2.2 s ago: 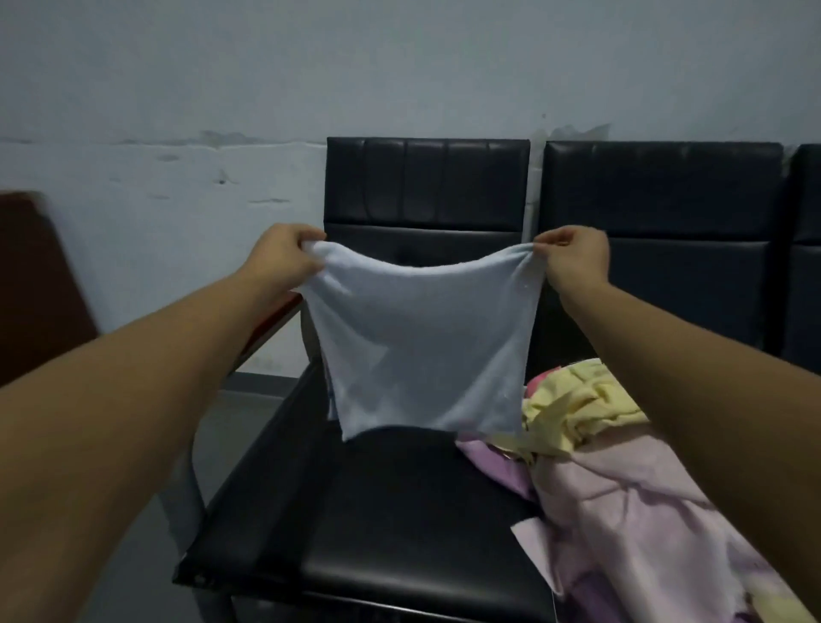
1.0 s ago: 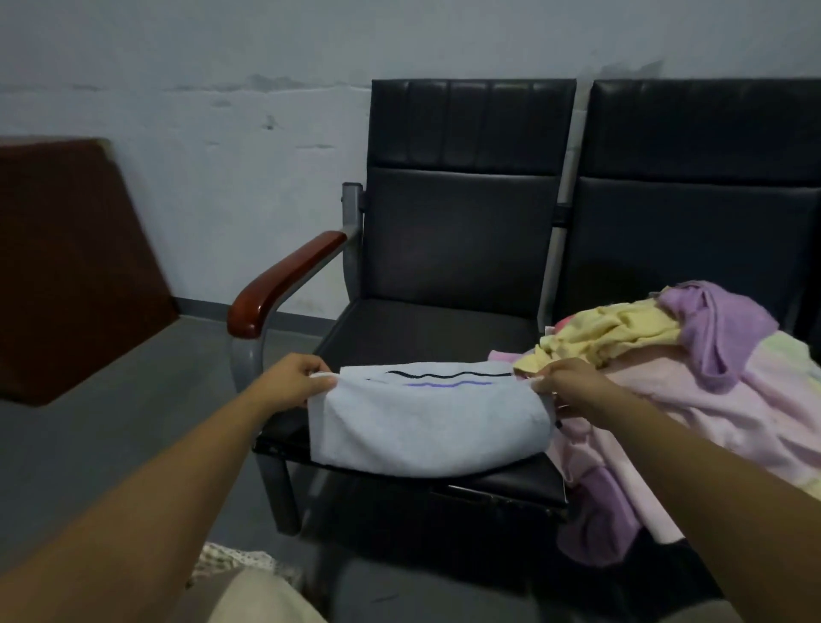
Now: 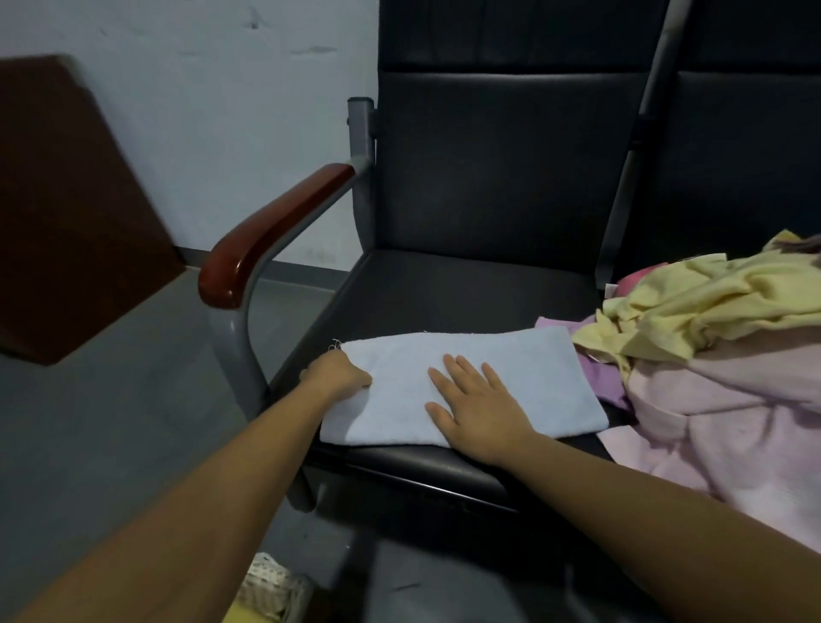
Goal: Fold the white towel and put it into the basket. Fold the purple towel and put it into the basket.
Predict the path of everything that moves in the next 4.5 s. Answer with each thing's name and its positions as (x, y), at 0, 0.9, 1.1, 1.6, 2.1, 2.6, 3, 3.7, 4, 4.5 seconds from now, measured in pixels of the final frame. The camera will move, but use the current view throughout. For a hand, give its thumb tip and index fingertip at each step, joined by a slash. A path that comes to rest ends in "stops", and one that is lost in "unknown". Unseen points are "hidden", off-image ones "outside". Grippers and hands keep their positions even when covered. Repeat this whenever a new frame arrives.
white towel with dark stripe: (455, 385) (473, 409) (474, 410) (447, 410) (461, 413) (457, 407) (356, 353) (145, 597) outside outside
left hand: (367, 376)/(351, 369) (411, 386)/(400, 391) (420, 388)/(400, 403) (413, 364)/(408, 372) (428, 383)/(421, 389) (460, 374)/(451, 372) (342, 323)/(346, 307) (117, 585)/(113, 562) outside/(165, 613) outside
right hand: (432, 401)/(432, 364) (471, 392)/(477, 370) (485, 401)/(495, 365) (445, 392)/(437, 397) (488, 381)/(487, 379) (479, 387)/(475, 403) (371, 327)/(376, 331) (146, 555)/(156, 548) (188, 602)/(197, 579) (223, 618)/(222, 576)

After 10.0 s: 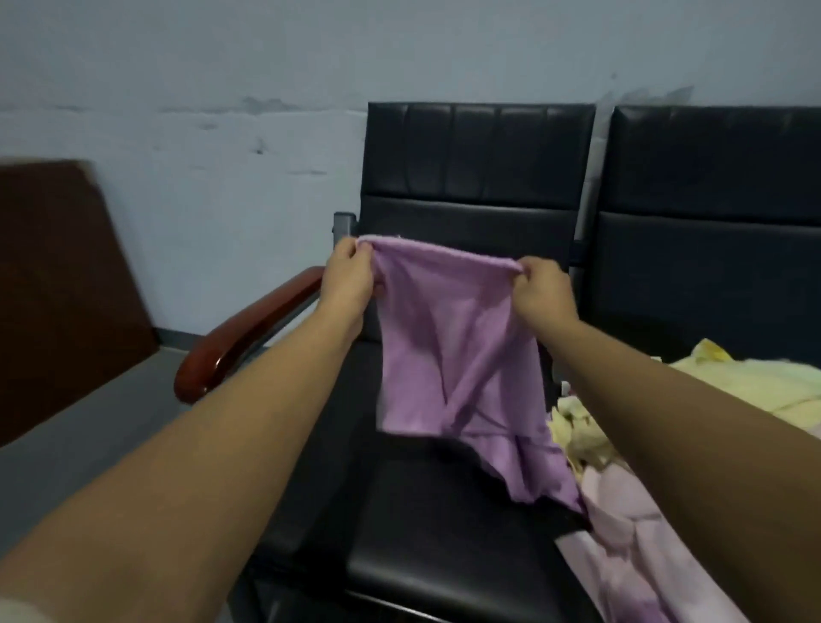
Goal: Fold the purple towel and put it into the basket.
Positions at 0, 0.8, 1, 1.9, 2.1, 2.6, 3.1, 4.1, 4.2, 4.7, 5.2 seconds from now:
purple towel: (459, 353) (411, 465) (403, 471) (413, 460) (412, 460) (401, 458) (393, 500) (382, 495) (384, 492) (399, 457) (428, 450)
left hand: (363, 247)/(378, 251) (310, 437)/(333, 439) (322, 442)/(342, 459) (342, 473)/(329, 481) (339, 471)/(328, 482) (322, 437)/(324, 436) (421, 499)/(417, 475) (361, 427)/(354, 450) (350, 423)/(348, 442) (341, 412)/(346, 410) (287, 345)/(305, 343)
right hand: (524, 273)/(503, 277) (457, 488)/(456, 453) (441, 537)/(431, 513) (470, 506)/(487, 505) (470, 499)/(489, 512) (490, 445)/(479, 434) (428, 475)/(425, 447) (435, 461)/(446, 452) (465, 482)/(461, 469) (488, 410)/(469, 401) (560, 383)/(557, 377)

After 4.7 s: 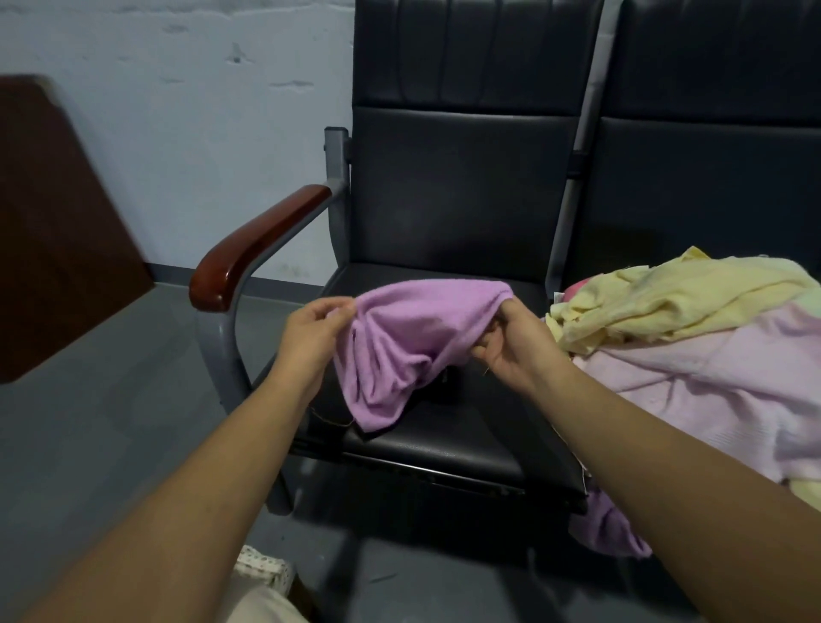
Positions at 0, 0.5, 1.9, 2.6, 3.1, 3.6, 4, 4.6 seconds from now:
purple towel: (410, 340) (435, 329) (420, 287) (410, 178) (405, 298) (423, 385) (422, 377) (411, 370)
left hand: (353, 309)/(358, 307) (298, 245)/(315, 245) (263, 151)/(256, 163) (259, 45)/(258, 35) (282, 296)/(284, 289) (293, 365)/(293, 370) (309, 332)/(309, 334) (329, 345)/(312, 351)
right hand: (489, 304)/(471, 297) (556, 273)/(554, 266) (565, 184)/(555, 161) (553, 39)/(552, 27) (532, 257)/(527, 258) (543, 350)/(536, 352) (510, 317)/(516, 322) (424, 348)/(429, 335)

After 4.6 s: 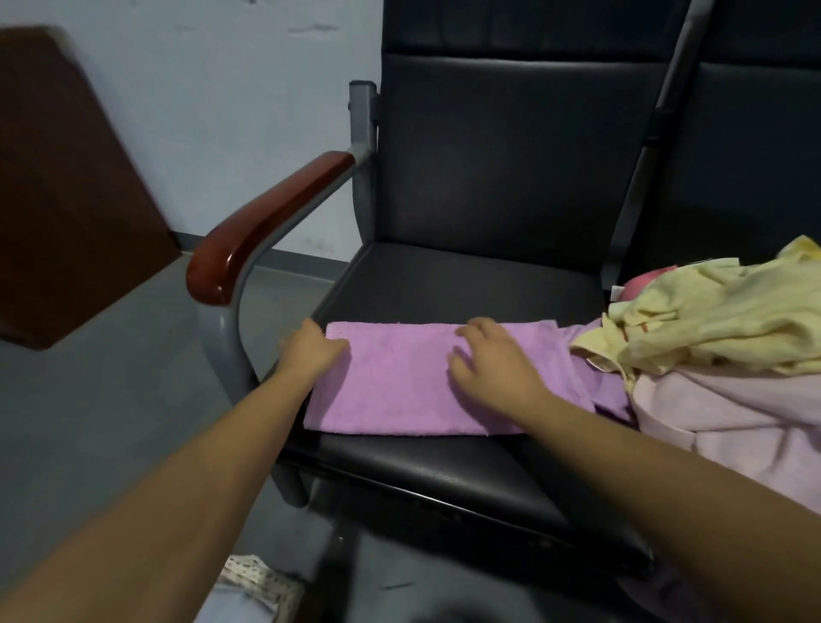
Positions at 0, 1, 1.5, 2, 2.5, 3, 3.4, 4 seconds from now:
purple towel: (439, 378) (454, 414) (458, 410) (399, 422) (451, 417) (382, 387) (134, 481) outside
left hand: (346, 342)/(327, 348) (437, 376)/(435, 383) (406, 388)/(388, 400) (368, 360)/(358, 365) (415, 385)/(404, 398) (366, 345)/(366, 332) (80, 462)/(116, 443) outside
right hand: (455, 355)/(461, 338) (447, 375)/(442, 403) (462, 404)/(464, 368) (405, 376)/(388, 402) (474, 378)/(479, 382) (404, 352)/(401, 354) (123, 449)/(144, 448) outside

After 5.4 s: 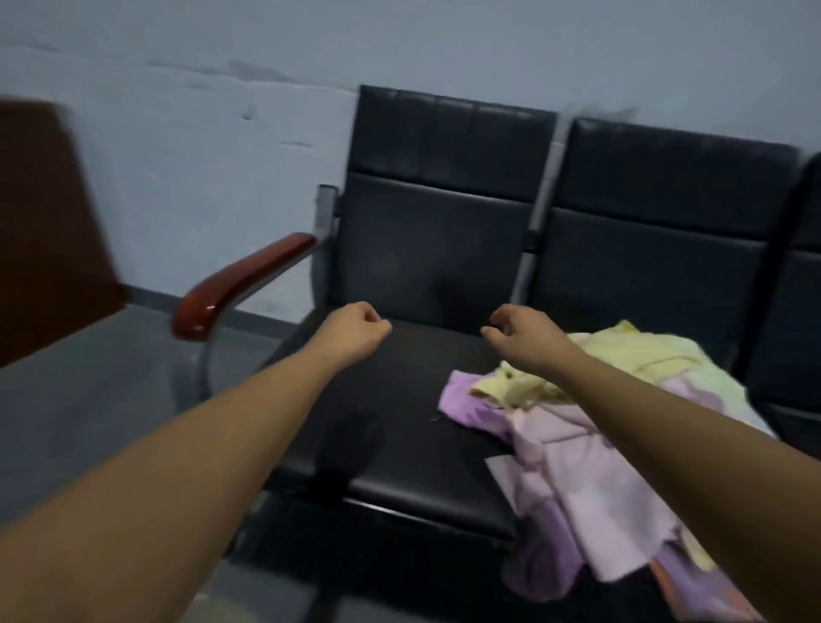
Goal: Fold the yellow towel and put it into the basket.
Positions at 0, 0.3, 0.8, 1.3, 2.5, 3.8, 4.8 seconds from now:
yellow towel: (618, 360) (618, 360) (552, 360) (473, 339) (434, 405) (400, 397) (400, 424)
left hand: (388, 323)/(383, 332) (494, 366)/(496, 367) (519, 359)/(526, 363) (430, 286)/(435, 291) (394, 373)/(406, 369) (332, 326)/(345, 336) (409, 391)/(395, 386)
right hand: (484, 328)/(493, 326) (577, 366)/(579, 347) (557, 357)/(556, 359) (515, 347)/(512, 352) (444, 375)/(450, 372) (445, 365)/(443, 364) (420, 373)/(408, 368)

